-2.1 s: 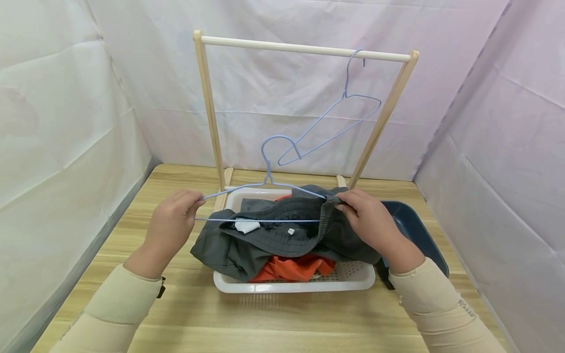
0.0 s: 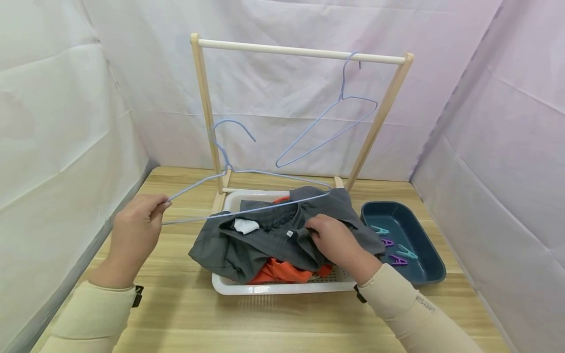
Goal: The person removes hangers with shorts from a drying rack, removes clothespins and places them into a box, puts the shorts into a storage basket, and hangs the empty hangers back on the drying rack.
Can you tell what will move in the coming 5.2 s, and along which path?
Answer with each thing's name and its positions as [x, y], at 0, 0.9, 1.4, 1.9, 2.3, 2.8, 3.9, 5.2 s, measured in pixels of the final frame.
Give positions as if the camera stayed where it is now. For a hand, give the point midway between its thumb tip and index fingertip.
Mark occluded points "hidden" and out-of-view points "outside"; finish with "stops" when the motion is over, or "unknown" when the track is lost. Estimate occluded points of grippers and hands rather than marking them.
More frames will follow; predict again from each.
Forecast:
light blue wire hanger: [235, 189] [249, 190] [255, 189] [256, 189] [252, 188] [240, 177] [185, 132] [220, 105]
left hand: [165, 201] [180, 201] [186, 201] [188, 200] [185, 199] [169, 193] [110, 167] [157, 125]
right hand: [307, 234] [270, 248] [268, 251] [285, 235] [313, 220] [352, 227] [370, 272] [368, 276]

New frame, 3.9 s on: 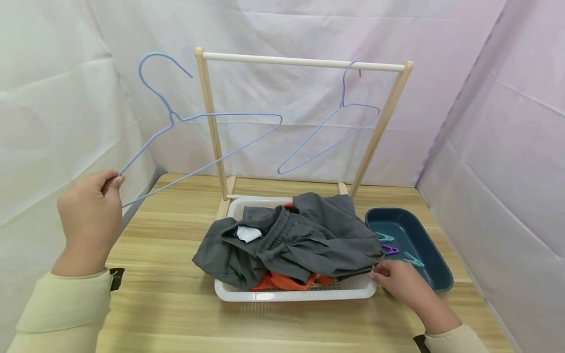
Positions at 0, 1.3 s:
light blue wire hanger: [189, 140] [223, 114]
left hand: [118, 175] [163, 133]

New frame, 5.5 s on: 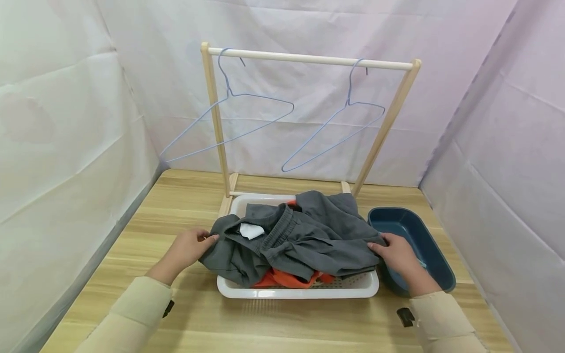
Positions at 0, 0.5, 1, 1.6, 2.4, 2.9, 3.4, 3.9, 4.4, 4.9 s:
left hand: [212, 239] [216, 245] [232, 227] [260, 242] [277, 259] unknown
right hand: [375, 243] [374, 242] [367, 230] [324, 242] [306, 278] [307, 284] [308, 290] [312, 278] [328, 225] [317, 208]

